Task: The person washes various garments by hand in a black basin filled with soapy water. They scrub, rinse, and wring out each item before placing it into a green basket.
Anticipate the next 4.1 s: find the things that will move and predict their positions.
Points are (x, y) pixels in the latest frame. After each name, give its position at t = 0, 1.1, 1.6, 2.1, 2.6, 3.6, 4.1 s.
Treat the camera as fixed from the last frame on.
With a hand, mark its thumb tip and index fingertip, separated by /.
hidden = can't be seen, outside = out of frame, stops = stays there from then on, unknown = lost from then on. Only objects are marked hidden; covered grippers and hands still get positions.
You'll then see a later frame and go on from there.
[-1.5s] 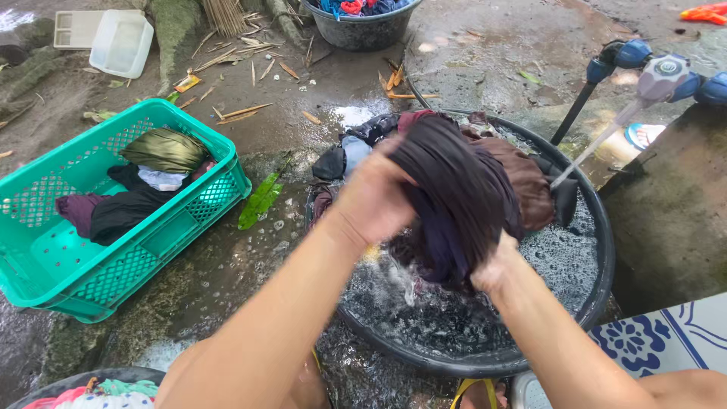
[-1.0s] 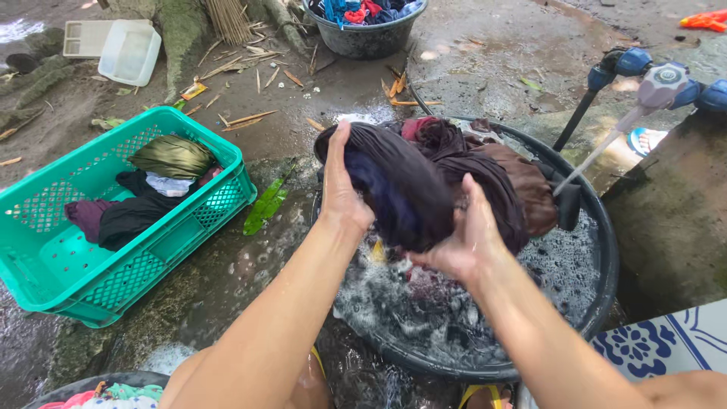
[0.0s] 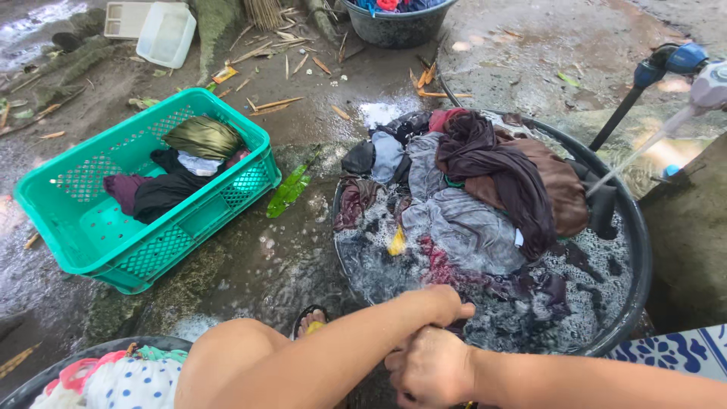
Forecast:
gray garment: (454, 222) (464, 225) (463, 233) (423, 200) (428, 260) (430, 251) (501, 237)
left hand: (477, 309)/(448, 305) (408, 193)/(397, 195) (420, 251)/(459, 280) (433, 165)/(442, 172) (430, 270)/(414, 260) (475, 236)/(466, 244) (360, 218)/(342, 228)
right hand: (403, 393)/(414, 381) (471, 273)/(479, 249) (427, 288)/(440, 287) (449, 243)/(465, 199) (437, 305)/(433, 283) (427, 242)/(431, 251) (647, 203)/(642, 214)

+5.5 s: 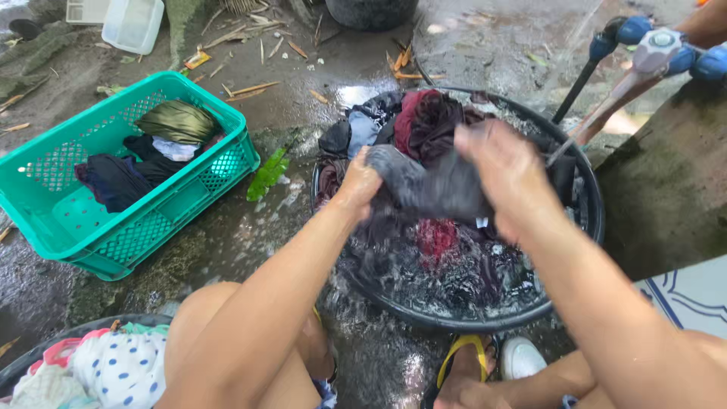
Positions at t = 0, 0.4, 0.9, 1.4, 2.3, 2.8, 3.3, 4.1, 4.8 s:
gray garment: (426, 182) (402, 172) (411, 169) (383, 228) (150, 112) (164, 149) stops
red garment: (434, 239) (434, 239) (434, 239) (434, 239) (434, 239) (415, 199) (425, 223) (415, 250) (422, 256)
left hand: (395, 164)/(396, 152) (370, 123)/(392, 128) (378, 118)/(394, 120) (405, 184)/(419, 192) (90, 119)/(120, 143) (382, 209)/(379, 198) (409, 229)/(403, 234) (409, 209)/(411, 219) (415, 271)/(401, 239)
right hand: (462, 133)/(459, 146) (441, 170)/(417, 171) (451, 157)/(419, 159) (366, 240)/(375, 220) (380, 207)/(379, 205) (449, 232)/(451, 217) (430, 240)/(435, 248) (418, 218)/(411, 232) (444, 283)/(447, 263)

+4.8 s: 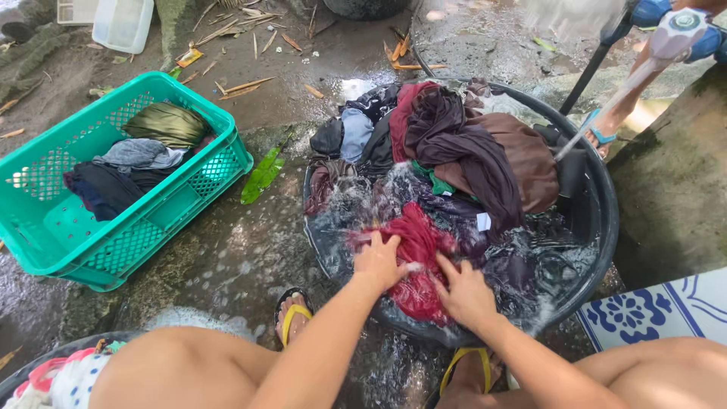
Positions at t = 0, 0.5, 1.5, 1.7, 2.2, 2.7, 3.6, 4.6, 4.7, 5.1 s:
red garment: (416, 261) (420, 266) (402, 261) (377, 265) (427, 217) (395, 248) (446, 123) (410, 148) (408, 150) (395, 220)
left hand: (413, 271)/(398, 237) (401, 229)/(398, 229) (413, 286)/(406, 269) (422, 290)/(414, 285) (384, 191)/(362, 159) (429, 285)/(428, 276) (402, 194)/(397, 179) (335, 102)/(385, 104) (344, 104)/(387, 107) (428, 187)/(428, 201)
right hand: (444, 282)/(447, 261) (430, 241)/(430, 246) (445, 278)/(445, 258) (441, 281)/(437, 269) (532, 182)/(520, 162) (476, 238)/(475, 219) (495, 93)/(490, 42) (456, 100)/(405, 116) (443, 101)/(415, 116) (366, 267)/(376, 256)

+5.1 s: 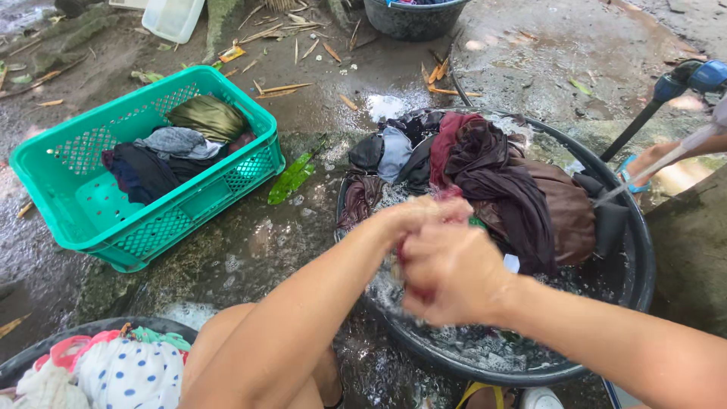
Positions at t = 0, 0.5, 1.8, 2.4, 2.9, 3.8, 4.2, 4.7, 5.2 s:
red garment: (429, 244) (398, 237) (100, 205) stops
dark brown garment with yellow trim: hidden hidden (420, 243) (450, 234) (455, 282) (447, 309) (528, 200) (462, 273) (444, 300)
left hand: (471, 217)/(466, 229) (410, 197)/(415, 217) (355, 131)/(341, 122) (454, 189)/(475, 207) (473, 257)/(450, 251) (432, 281)/(428, 280) (473, 131)/(470, 123) (394, 280)/(388, 266) (421, 315)/(415, 293)
right hand: (417, 293)/(429, 283) (390, 276)/(393, 270) (419, 279)/(402, 258) (492, 182)/(472, 163) (539, 233)/(550, 229) (485, 327)/(480, 314) (720, 181)/(697, 172) (559, 251)/(557, 246) (474, 304)/(497, 281)

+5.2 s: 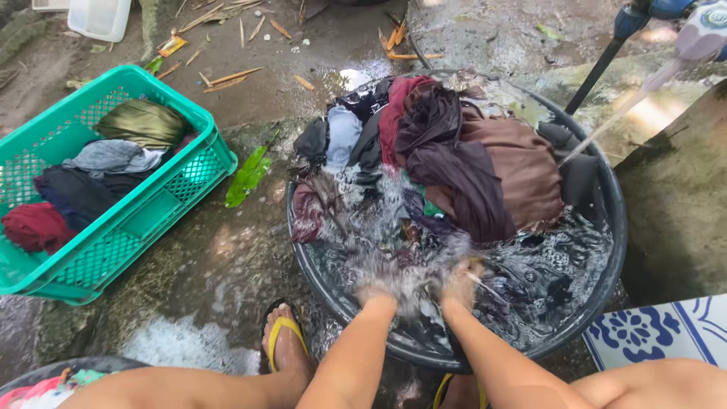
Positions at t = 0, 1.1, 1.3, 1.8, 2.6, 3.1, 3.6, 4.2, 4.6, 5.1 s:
dark brown garment with yellow trim: (423, 278) (445, 270) (424, 268) (417, 269) (487, 239) (405, 290) (428, 265) (403, 281) (430, 124) (448, 220)
left hand: (394, 298)/(388, 277) (332, 280)/(339, 252) (384, 274)/(386, 249) (380, 276)/(379, 267) (204, 25)/outside (427, 241)/(434, 201) (411, 304)/(405, 272) (447, 191)/(412, 118) (386, 168)/(397, 152) (432, 172)/(461, 178)
right hand: (451, 280)/(472, 255) (579, 261)/(579, 252) (441, 292)/(464, 250) (432, 300)/(434, 281) outside (424, 244)/(427, 221) (420, 276)/(421, 258) (413, 215)/(406, 209) outside (438, 210)/(401, 216)

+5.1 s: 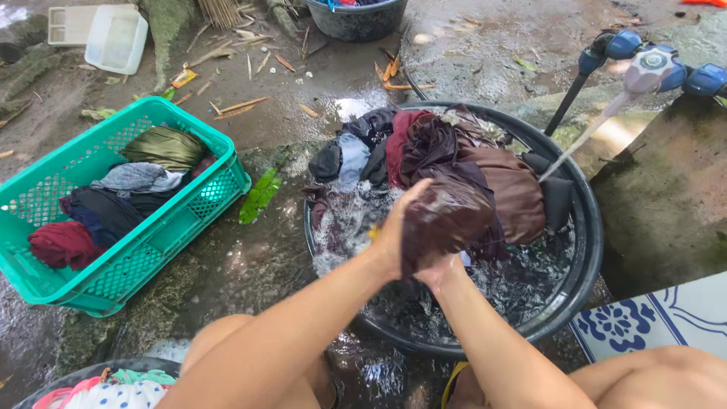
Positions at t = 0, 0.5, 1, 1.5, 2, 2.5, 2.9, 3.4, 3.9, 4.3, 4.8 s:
dark brown garment with yellow trim: (443, 222) (389, 207) (407, 139) (407, 146) (404, 212) (386, 264) (417, 171) (384, 141) (378, 263) (355, 249) (194, 182)
left hand: (428, 179)/(453, 184) (353, 166)/(377, 169) (343, 165)/(374, 148) (347, 164)/(372, 142) (374, 160)/(398, 180) (418, 213)/(388, 201) (399, 110)/(383, 95) (330, 108)/(320, 107) (418, 229)/(410, 220) (389, 211)/(380, 202) (171, 140)/(195, 146)
right hand: (434, 214)/(401, 222) (435, 165)/(411, 165) (480, 115)/(440, 94) (486, 155)/(457, 126) (435, 194)/(420, 189) (380, 330)/(395, 318) (478, 185)/(453, 173) (442, 130)/(429, 104) (361, 333)/(336, 311) (356, 322)/(325, 310) (269, 257)/(231, 208)

